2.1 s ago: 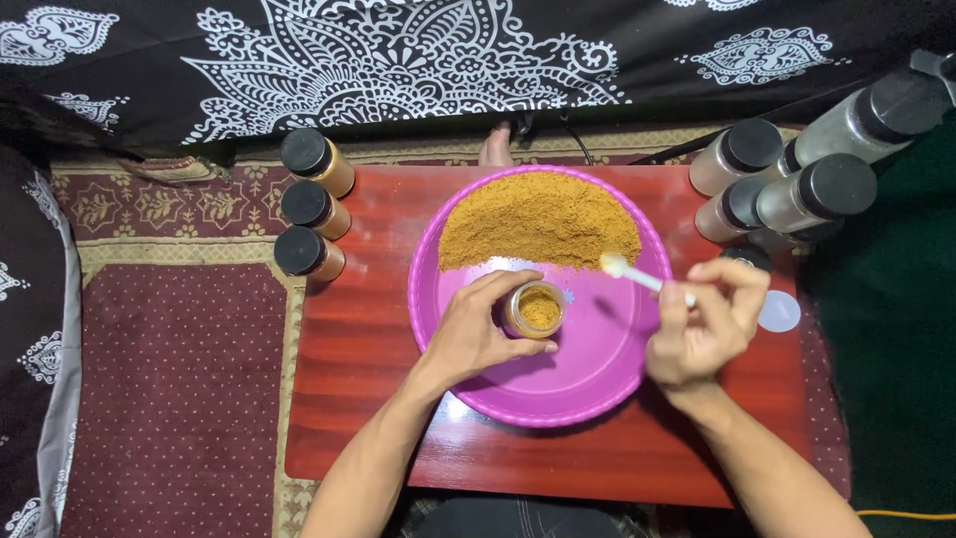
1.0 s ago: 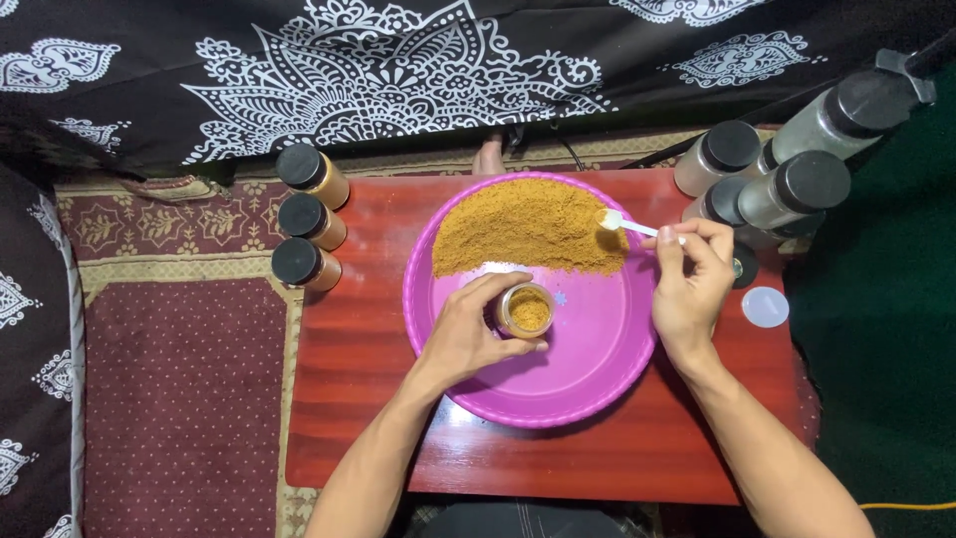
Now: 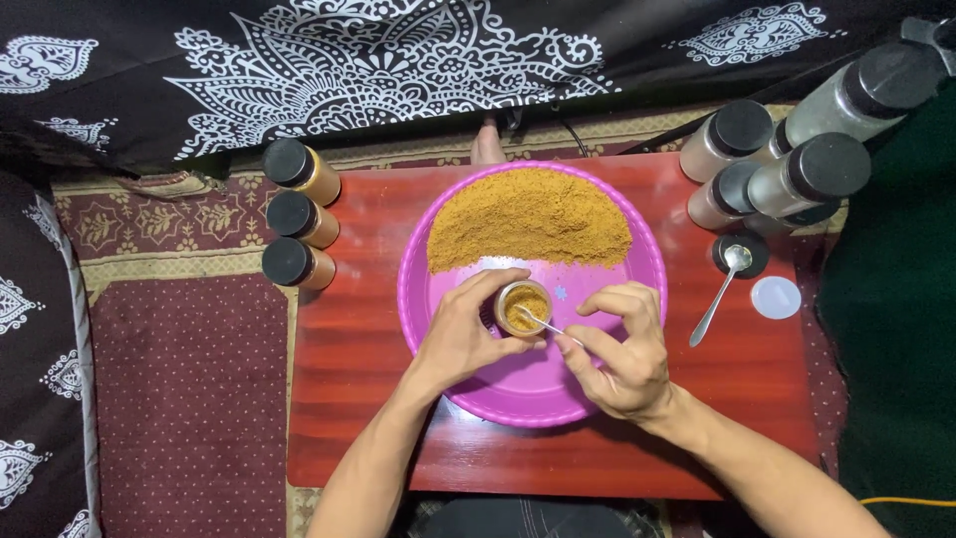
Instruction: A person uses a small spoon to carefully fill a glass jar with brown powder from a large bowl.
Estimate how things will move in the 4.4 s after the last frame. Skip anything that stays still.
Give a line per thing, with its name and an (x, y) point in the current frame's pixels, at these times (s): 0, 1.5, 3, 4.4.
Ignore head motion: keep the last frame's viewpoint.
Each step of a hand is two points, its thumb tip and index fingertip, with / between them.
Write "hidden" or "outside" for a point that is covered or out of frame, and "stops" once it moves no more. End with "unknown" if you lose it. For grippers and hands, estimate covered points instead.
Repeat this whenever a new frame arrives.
small open glass jar: (521, 308) (535, 264) (533, 256) (534, 267)
small white plastic spoon: (548, 326) (636, 197) (649, 200) (617, 239)
left hand: (535, 347)/(530, 273) (552, 299)/(542, 232) (551, 289)/(537, 225) (549, 300)/(539, 235)
right hand: (562, 339)/(569, 340) (664, 192)/(647, 213) (665, 186)/(665, 225) (646, 227)/(631, 253)

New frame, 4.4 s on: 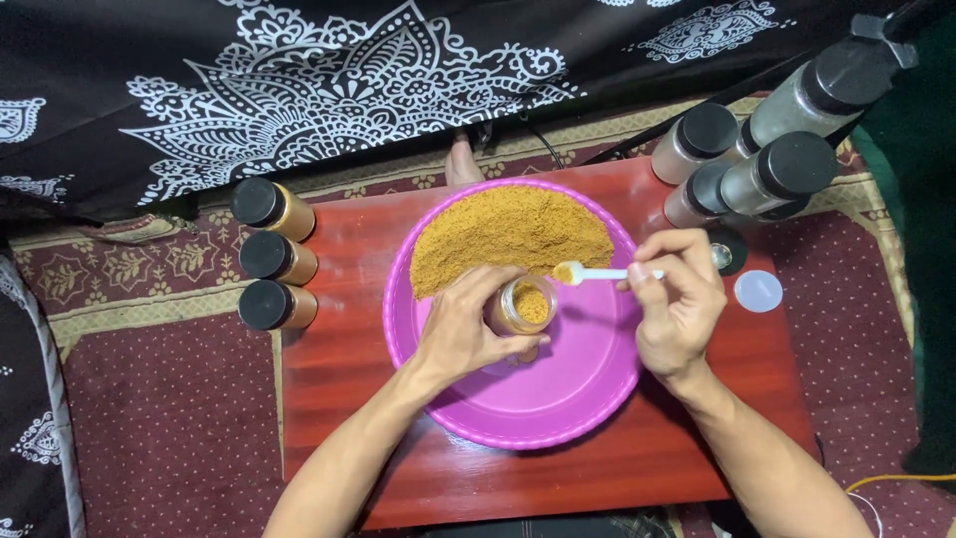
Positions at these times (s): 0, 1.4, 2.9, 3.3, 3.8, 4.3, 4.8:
small open glass jar: (524, 305) (530, 321) (513, 325) stops
small white plastic spoon: (605, 273) (629, 254) (577, 318) (565, 327) (539, 339) (529, 341) (614, 252)
left hand: (543, 338)/(526, 272) (548, 357)/(536, 286) (541, 364)/(508, 291) (533, 366)/(511, 296) (531, 363)/(513, 297) (536, 361)/(517, 298) (527, 359)/(510, 294)
right hand: (633, 261)/(620, 286) (650, 243)/(652, 270) (604, 307)/(604, 323) (586, 320)/(588, 335) (551, 348)/(562, 351) (541, 349)/(553, 350) (635, 242)/(640, 266)

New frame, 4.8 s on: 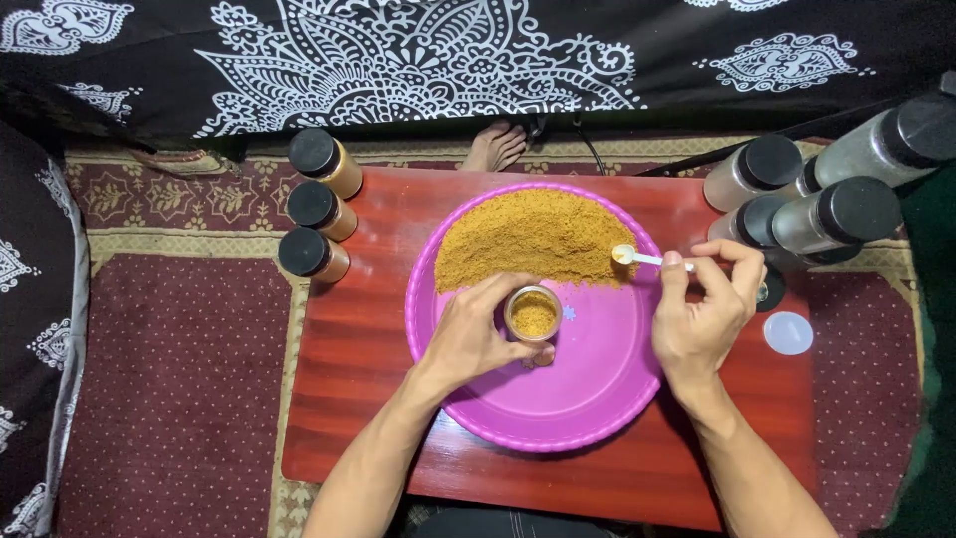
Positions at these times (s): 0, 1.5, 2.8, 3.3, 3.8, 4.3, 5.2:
small white plastic spoon: (651, 260) (543, 326) (659, 260) (590, 322) (566, 329) (570, 327) (653, 256)
left hand: (544, 350)/(539, 282) (547, 356)/(545, 283) (549, 360)/(542, 283) stops
right hand: (675, 253)/(675, 279) (555, 337)/(563, 340) (689, 255)/(673, 274) (614, 316)/(607, 336) (578, 332)/(587, 344) (584, 333)/(593, 345) (677, 250)/(678, 273)

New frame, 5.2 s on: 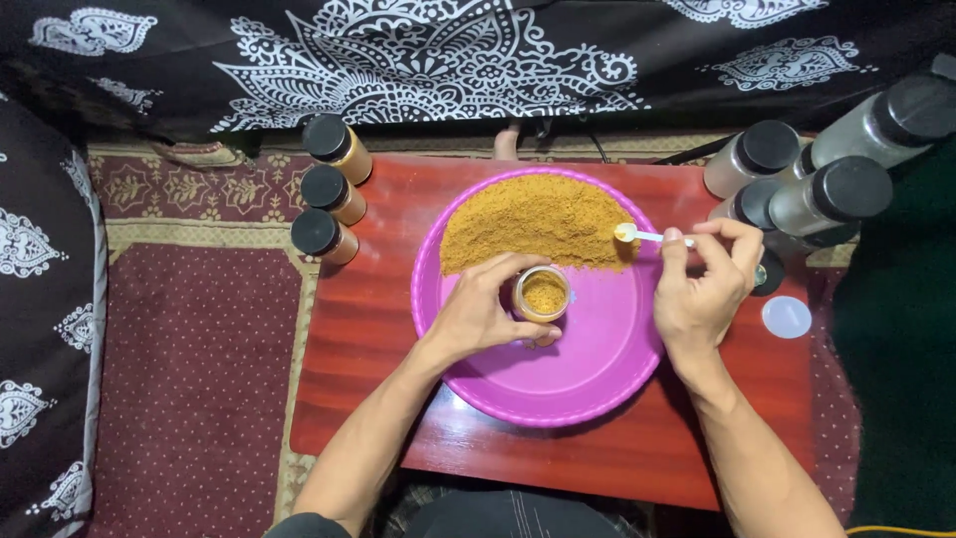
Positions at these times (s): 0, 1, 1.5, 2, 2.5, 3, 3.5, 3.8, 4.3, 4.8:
small white plastic spoon: (651, 236) (618, 236) (607, 236) (602, 244) (614, 237) (642, 234) (653, 227) (627, 262) (571, 290) (631, 270)
right hand: (674, 230)/(675, 253) (634, 240)/(637, 252) (624, 241)/(627, 249) (615, 245)/(620, 256) (628, 239)/(632, 252) (662, 232)/(660, 254) (679, 228)/(664, 244) (659, 255)/(641, 278) (576, 297)/(586, 306) (656, 271)/(652, 289)

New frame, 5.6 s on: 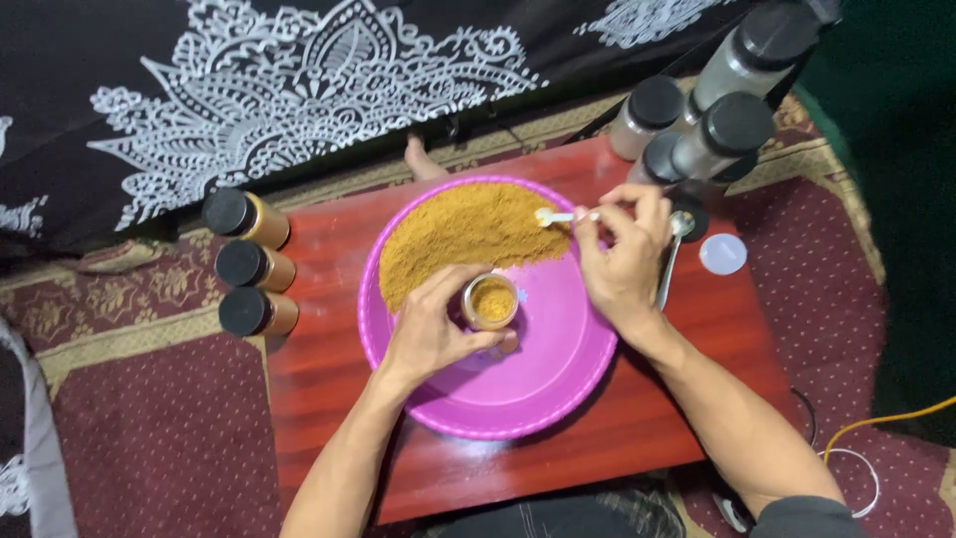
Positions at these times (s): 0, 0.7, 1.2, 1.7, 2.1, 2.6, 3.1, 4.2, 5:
small open glass jar: (488, 302) (487, 298) (488, 298) (486, 297) (482, 294) (485, 293) (484, 291) (483, 274) (481, 265)
small white plastic spoon: (565, 217) (559, 254) (511, 299) (506, 298) (575, 230) (573, 216) (574, 208) (522, 259) (552, 235)
left hand: (512, 334)/(493, 267) (506, 333)/(484, 265) (507, 335)/(487, 265) (509, 333)/(485, 264) (501, 328)/(481, 260) (504, 324)/(485, 259) (502, 322)/(483, 256) (503, 310)/(483, 242) (496, 295)/(482, 233)
right hand: (581, 211)/(592, 230) (589, 240)/(582, 267) (523, 309)/(532, 306) (518, 314)/(529, 311) (592, 217)/(601, 246) (588, 207)/(602, 234) (592, 201)/(594, 226) (538, 247)/(545, 268) (576, 236)/(577, 249)

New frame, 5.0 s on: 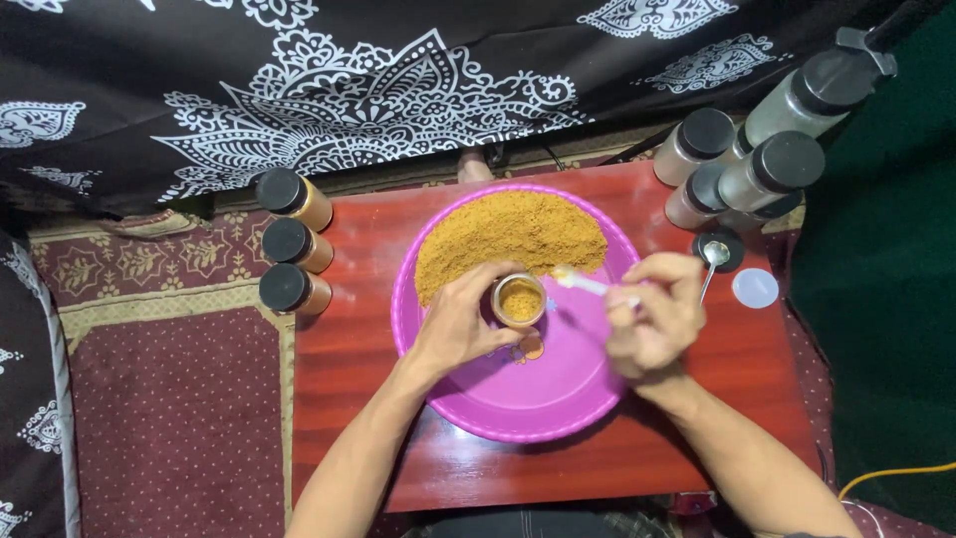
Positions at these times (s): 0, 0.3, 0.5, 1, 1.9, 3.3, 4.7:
small open glass jar: (517, 300) (517, 306) (519, 303) (522, 295) (522, 288) (522, 333) (521, 330)
small white plastic spoon: (592, 285) (620, 237) (618, 235) (597, 219) (544, 294) (609, 265) (609, 262)
left hand: (526, 331)/(522, 271) (527, 331)/(527, 273) (527, 330)/(529, 272) (528, 322)/(528, 264) (536, 316)/(529, 258) (529, 362)/(528, 303) (529, 362)/(529, 299)
right hand: (616, 292)/(614, 302) (641, 226)/(644, 251) (636, 222)/(643, 249) (612, 217)/(613, 232) (559, 293)/(566, 303) (629, 261)/(629, 283) (632, 259)/(626, 277)

